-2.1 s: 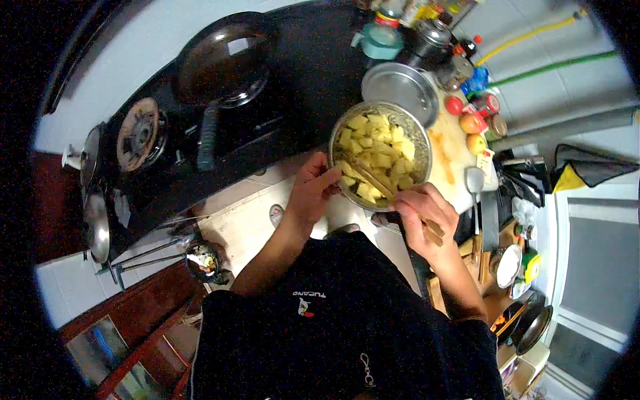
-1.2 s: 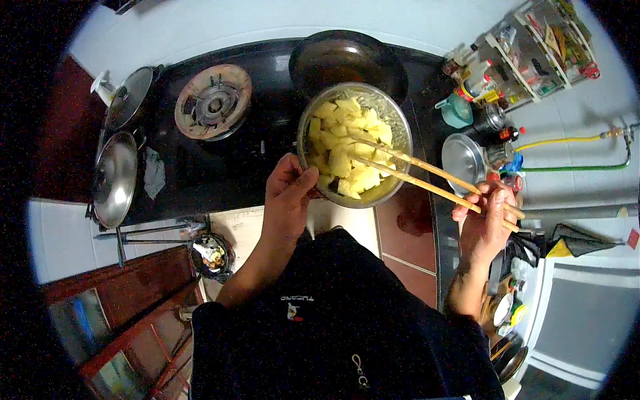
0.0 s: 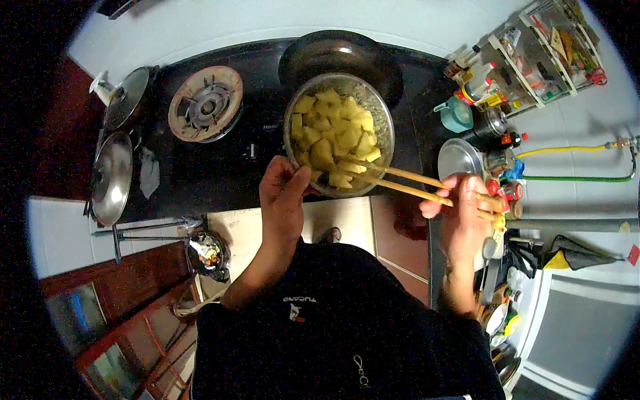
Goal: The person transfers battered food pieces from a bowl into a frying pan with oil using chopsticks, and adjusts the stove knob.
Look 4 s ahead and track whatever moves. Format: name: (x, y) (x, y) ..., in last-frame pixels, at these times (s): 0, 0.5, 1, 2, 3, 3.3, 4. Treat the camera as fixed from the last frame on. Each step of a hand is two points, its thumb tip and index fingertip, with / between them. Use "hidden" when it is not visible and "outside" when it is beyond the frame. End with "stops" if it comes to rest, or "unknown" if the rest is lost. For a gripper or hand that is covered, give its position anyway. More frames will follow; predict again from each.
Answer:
steel bowl of battered food: (339, 135) (279, 110) (229, 110) (184, 144) (208, 123) (235, 120) (234, 115)
pair of long wooden chopsticks: (420, 186) (342, 148) (388, 100) (364, 81) (349, 57) (314, 103) (315, 109)
battered yellow food piece: hidden (233, 119) (295, 51) (315, 69) (253, 44) stops
left hand: (304, 167)/(296, 177) (249, 139)/(245, 147) (194, 134)/(192, 138) (149, 170)/(148, 170) (172, 141)/(169, 144) (196, 136)/(191, 140) (197, 136)/(193, 138)
right hand: (473, 180)/(448, 185) (415, 138)/(394, 147) (442, 119)/(426, 117) (386, 71)/(384, 81) (409, 51)/(390, 58) (362, 78)/(358, 87) (368, 90)/(359, 99)

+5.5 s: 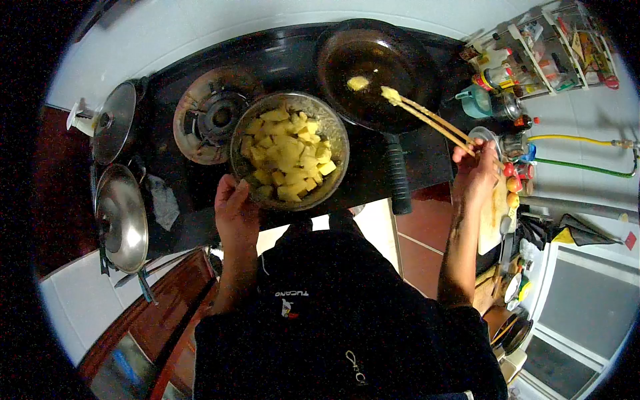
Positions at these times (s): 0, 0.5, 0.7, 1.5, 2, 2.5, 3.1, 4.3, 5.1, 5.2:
steel bowl of battered food: (290, 151) (267, 151) (267, 151) (305, 139) (309, 141) (311, 144) (293, 144) (291, 143) (288, 140) (287, 140)
pair of long wooden chopsticks: (438, 123) (424, 116) (422, 114) (405, 156) (391, 158) (385, 148) (420, 121) (389, 156) (406, 119) (411, 113)
battered yellow food piece: (390, 95) (388, 97) (383, 102) (368, 91) stops
battered yellow food piece: hidden hidden hidden hidden hidden hidden (374, 101) (351, 89) stops
left hand: (244, 181)/(240, 186) (224, 186)/(218, 190) (224, 187)/(219, 190) (267, 169)/(259, 173) (274, 169)/(265, 175) (275, 171)/(268, 180) (257, 173)/(251, 176) (252, 170)/(246, 176) stops
right hand: (497, 144)/(478, 141) (449, 115)/(437, 122) (449, 114)/(438, 120) (460, 149)/(441, 152) (449, 150)/(431, 157) (449, 135)/(429, 142) (463, 124)/(449, 127) (444, 142)/(425, 149) (450, 119)/(437, 123) (461, 117)/(446, 119)

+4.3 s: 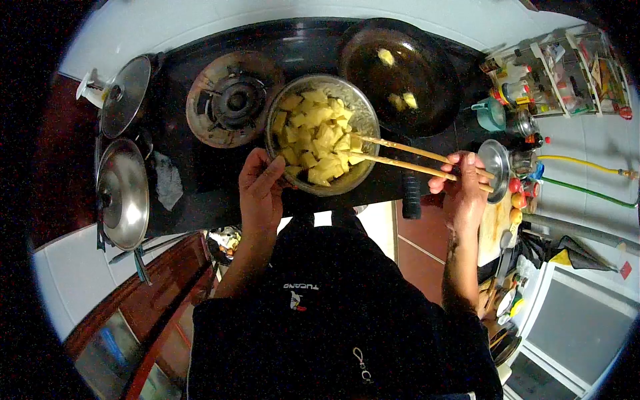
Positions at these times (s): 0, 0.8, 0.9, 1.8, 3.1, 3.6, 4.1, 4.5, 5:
steel bowl of battered food: (323, 135) (319, 131) (318, 131) (328, 130) (321, 124) (327, 123) (319, 122) stops
pair of long wooden chopsticks: (420, 161) (432, 126) (439, 121) (410, 140) (412, 139) (417, 137) (441, 124) (443, 124) (432, 149)
battered yellow food piece: hidden hidden hidden (347, 125) (382, 79) stops
battered yellow food piece: hidden hidden hidden hidden hidden (347, 112) (401, 97) (407, 93) (407, 93)
left hand: (278, 158)/(271, 164) (278, 157)/(271, 164) (276, 156)/(270, 162) (288, 153)/(279, 161) (280, 145)/(271, 150) (286, 145)/(278, 148) (278, 144)/(272, 150) (275, 144)/(267, 150) (273, 145)/(267, 151)
right hand: (475, 155)/(455, 159) (475, 132)/(462, 134) (487, 132)/(471, 132) (466, 137)/(450, 141) (468, 128)/(449, 133) (475, 133)/(456, 137) (486, 130)/(471, 133) (483, 129)/(469, 130) (493, 143)/(476, 145)

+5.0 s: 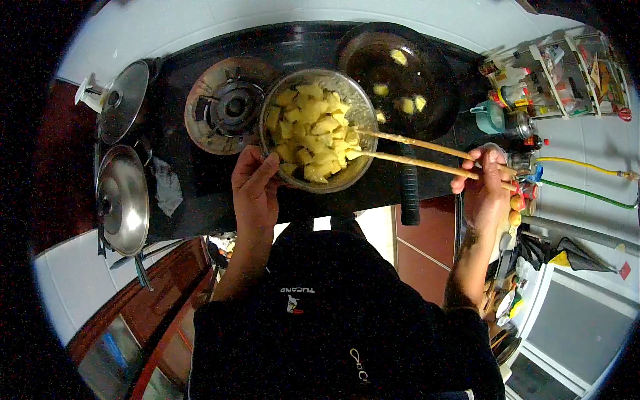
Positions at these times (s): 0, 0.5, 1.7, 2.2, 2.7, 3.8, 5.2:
steel bowl of battered food: (319, 130) (322, 132) (319, 130) (322, 128) (319, 126) (336, 119) (368, 113)
pair of long wooden chopsticks: (432, 157) (433, 146) (422, 143) (417, 139) (434, 114) (428, 139) (444, 155)
battered yellow food piece: hidden (365, 123) (400, 96) (400, 96) (400, 96) hidden hidden
battered yellow food piece: hidden hidden hidden (337, 122) (399, 95) (395, 86) hidden
left hand: (273, 154)/(266, 160) (273, 157)/(266, 162) (274, 156)/(263, 160) (277, 154)/(267, 159) (271, 150)/(264, 152) (286, 132)/(274, 139) (307, 121)/(298, 120)
right hand: (493, 152)/(476, 153) (496, 146)/(478, 149) (482, 145)/(462, 143) (486, 138)/(465, 140) (469, 115)/(456, 117) (489, 150)/(465, 146) (496, 167)/(478, 165)

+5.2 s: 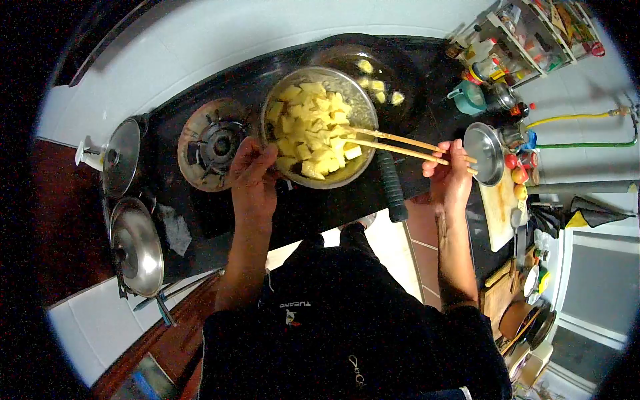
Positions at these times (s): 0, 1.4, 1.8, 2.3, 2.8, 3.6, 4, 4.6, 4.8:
steel bowl of battered food: (320, 127) (309, 121) (302, 117) (294, 122) (253, 147) (310, 259) (283, 296) (276, 300) (277, 302)
pair of long wooden chopsticks: (408, 146) (416, 138) (408, 138) (426, 114) (419, 134) (392, 265) (347, 292) (324, 300) (325, 301)
battered yellow food piece: (340, 133) (354, 74) (354, 74) (354, 74) (354, 74) (354, 74) (354, 74) hidden hidden
battered yellow food piece: hidden hidden (328, 127) (361, 89) (379, 123) (365, 124) stops
left hand: (270, 147)/(263, 149) (268, 146)/(261, 150) (261, 146)/(256, 151) (251, 146)/(245, 154) (214, 183)/(209, 187) (285, 292)/(282, 296) (269, 332)/(268, 328) (268, 329)/(266, 324) (268, 331)/(265, 324)
right hand: (462, 142)/(445, 146) (472, 133)/(454, 137) (466, 134)/(445, 138) (484, 128)/(467, 129) (458, 132)/(446, 138) (407, 247)/(399, 257) (345, 293)/(335, 277) (323, 172)/(338, 162) (327, 167)/(338, 159)

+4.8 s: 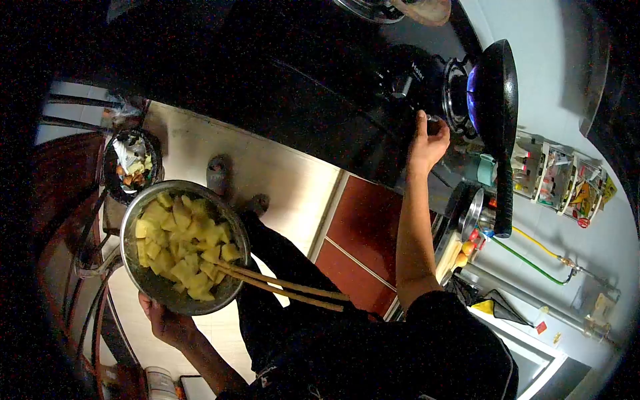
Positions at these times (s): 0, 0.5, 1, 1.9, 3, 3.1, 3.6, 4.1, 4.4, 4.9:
steel bowl of battered food: (185, 247) (181, 242) (183, 238) (184, 233) (568, 252) (568, 222) (574, 197) (572, 147) (576, 146) (582, 154)
pair of long wooden chopsticks: (283, 286) (282, 284) (286, 283) (289, 285) (589, 328) (603, 321) (594, 279) (570, 186) (537, 140) (574, 167)
black and silver stove knob: (431, 119) (433, 118) (432, 119) (433, 119) (610, 226) (610, 226) hidden hidden hidden hidden
battered yellow food piece: hidden hidden hidden hidden hidden hidden (615, 235) (568, 140) (532, 114) hidden
left hand: (152, 302)/(147, 281) (147, 299)/(145, 285) (147, 297)/(143, 280) (143, 293)/(140, 274) outside (528, 363)/outside (575, 236)/(577, 248) (581, 159)/(586, 163) (590, 164)/(590, 170) (590, 165)/(593, 164)
right hand: (421, 115)/(434, 120) (422, 117)/(437, 115) (422, 118)/(437, 115) (422, 120)/(437, 114) (600, 319)/(589, 318) (611, 317)/(600, 318) (597, 287)/(590, 283) (580, 214)/(572, 205) (550, 158)/(538, 152) (584, 194)/(578, 184)

